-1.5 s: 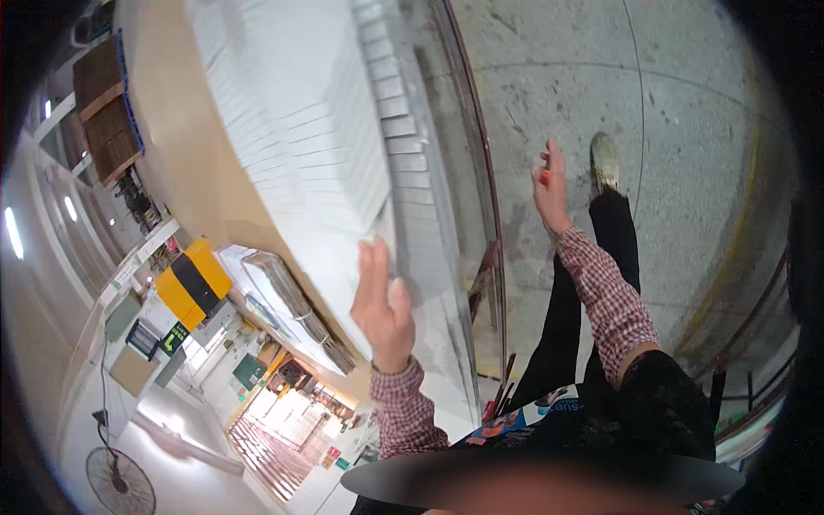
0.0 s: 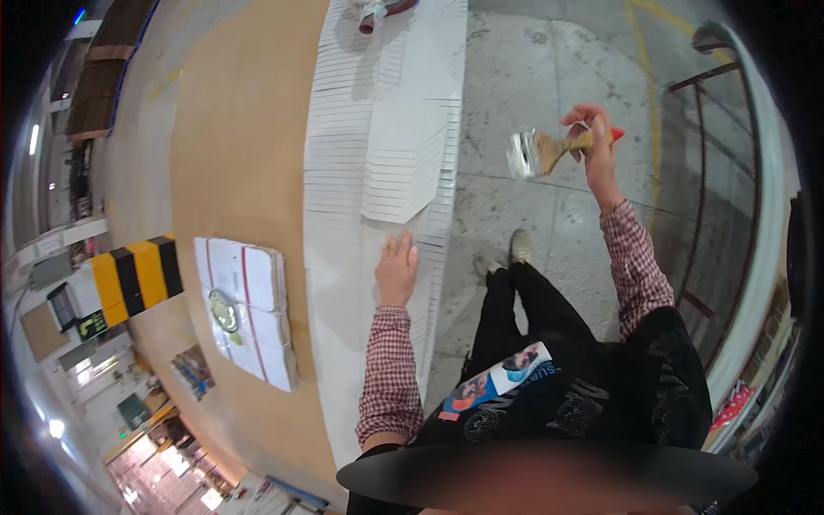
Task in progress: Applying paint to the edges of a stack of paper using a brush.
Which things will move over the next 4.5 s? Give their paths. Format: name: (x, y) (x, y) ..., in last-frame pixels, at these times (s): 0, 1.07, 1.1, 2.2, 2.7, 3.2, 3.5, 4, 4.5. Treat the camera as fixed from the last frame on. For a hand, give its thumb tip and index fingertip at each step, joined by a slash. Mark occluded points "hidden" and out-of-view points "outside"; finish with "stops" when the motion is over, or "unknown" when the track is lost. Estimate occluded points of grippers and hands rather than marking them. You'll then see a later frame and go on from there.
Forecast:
wooden paint brush with red tip: (559, 147) outside outside outside outside hidden hidden hidden hidden
left hand: (414, 249)/(406, 232) (433, 281)/(403, 275) (434, 285)/(404, 280) (448, 309)/(422, 316) (458, 322)/(434, 333) (480, 362)/(463, 371) (508, 399)/(509, 405) (458, 479)/(453, 462) (549, 469)/(553, 456)
right hand: (581, 125)/(569, 115) outside outside outside (386, 20)/(383, 12) (400, 21)/(388, 14) (358, 60)/(333, 56) (361, 466)/(341, 467) outside

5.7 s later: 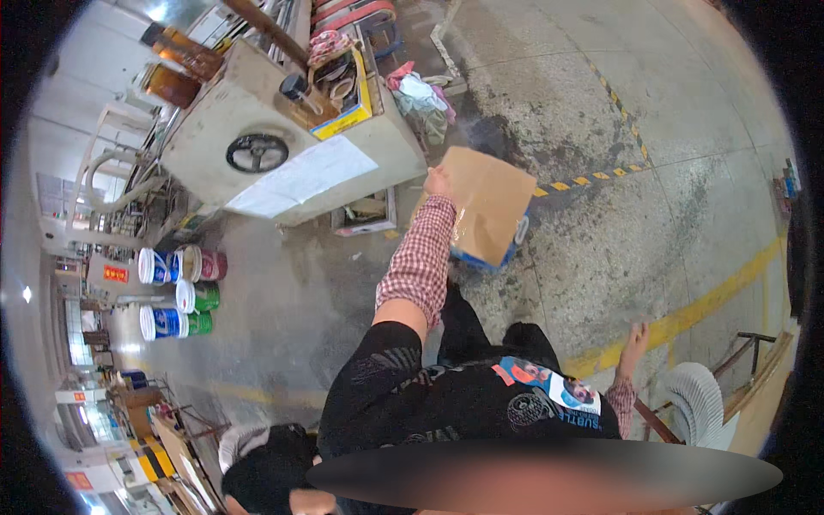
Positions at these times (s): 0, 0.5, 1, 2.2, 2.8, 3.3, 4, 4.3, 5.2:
light blue cloth rag: (421, 93) (418, 92) (563, 75) outside outside outside hidden outside outside
left hand: (429, 164)/(443, 165) (430, 101)/(428, 112) (529, 146)/(539, 137) (603, 511)/outside outside outside unknown
right hand: (633, 325)/(642, 320) (567, 422)/(577, 431) (624, 301)/(640, 296) (588, 505)/(592, 508) outside outside outside outside outside

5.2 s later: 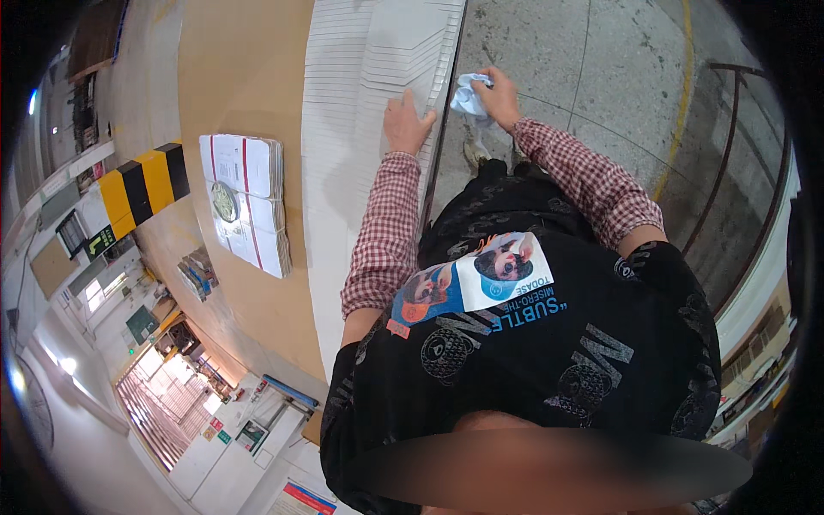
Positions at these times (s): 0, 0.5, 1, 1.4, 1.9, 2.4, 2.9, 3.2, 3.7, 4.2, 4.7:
light blue cloth rag: (470, 98) (469, 110) (461, 123) (464, 144) (469, 161) (470, 170) (461, 190) (459, 193) (467, 226) (503, 245) (470, 258)
left hand: (433, 112)/(406, 88) (431, 125)/(412, 107) (429, 136)/(414, 119) (428, 143)/(414, 128) (440, 153)/(415, 134) (440, 168)/(412, 142) (438, 195)/(415, 170) (439, 212)/(418, 188) (435, 237)/(418, 218) (431, 262)/(422, 245) (434, 283)/(425, 266)
right hand: (475, 83)/(479, 75) (456, 103)/(450, 94) (465, 113)/(457, 101) (467, 133)/(453, 118) (477, 147)/(464, 136) (477, 155)/(466, 141) (469, 172)/(462, 157) (464, 177)/(457, 162) (474, 214)/(466, 201) (470, 243)/(458, 234) (474, 247)/(466, 238)

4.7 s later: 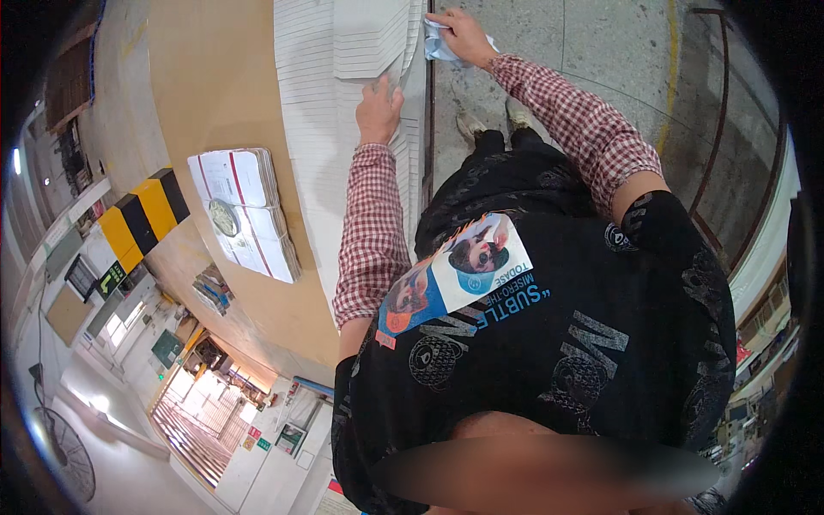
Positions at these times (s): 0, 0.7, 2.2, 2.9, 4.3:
light blue cloth rag: (440, 44) (444, 98) (475, 170) (475, 180) (469, 228)
left hand: (399, 89)/(384, 73) (403, 131)/(388, 114) (427, 183)/(411, 164) (437, 199)/(402, 181) (440, 238)/(414, 222)
right hand: (440, 26)/(424, 13) (442, 77)/(434, 63) (466, 151)/(463, 142) (476, 162)/(473, 150) (472, 215)/(470, 206)

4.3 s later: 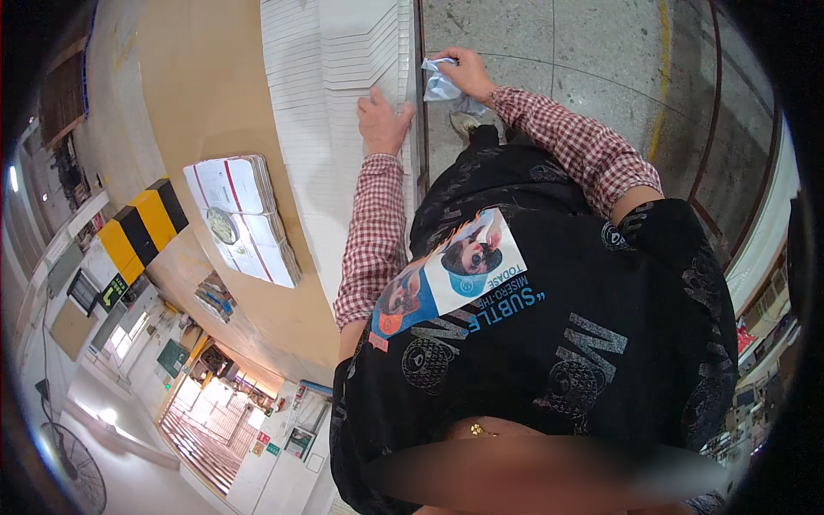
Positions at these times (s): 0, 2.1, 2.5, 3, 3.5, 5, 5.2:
light blue cloth rag: (439, 82) (452, 163) (456, 179) (456, 193) (456, 192) (470, 231) (444, 258)
left hand: (407, 104)/(371, 88) (422, 152)/(389, 143) (424, 160)/(389, 154) (423, 163)/(385, 156) (426, 174)/(394, 163) (514, 233)/(515, 208) (474, 236)/(490, 216)
right hand: (436, 62)/(433, 57) (447, 130)/(447, 122) (452, 146)/(450, 138) (451, 157)/(450, 149) (452, 156)/(451, 147) (494, 188)/(482, 179) (475, 209)/(463, 210)

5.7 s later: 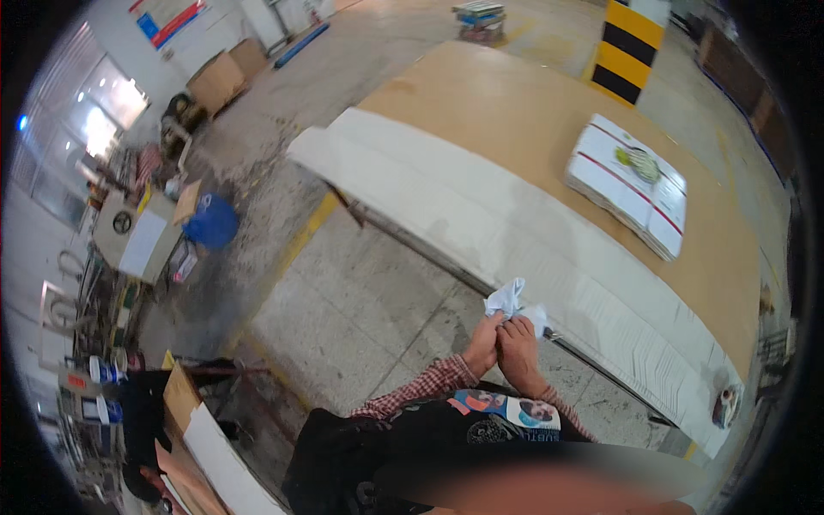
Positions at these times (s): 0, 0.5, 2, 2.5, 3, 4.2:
light blue cloth rag: (512, 303) (347, 235) (182, 205) (174, 182) (172, 183) hidden
left hand: (498, 306)/(513, 305) (364, 247)/(363, 243) (194, 212)/(196, 212) (182, 189)/(182, 189) (216, 188)/(222, 188) (273, 234)/(281, 256)
right hand: (502, 335)/(502, 324) (375, 263)/(368, 251) (213, 183)/(214, 189) (231, 203)/(232, 208) (206, 177)/(210, 173) (242, 239)/(251, 235)

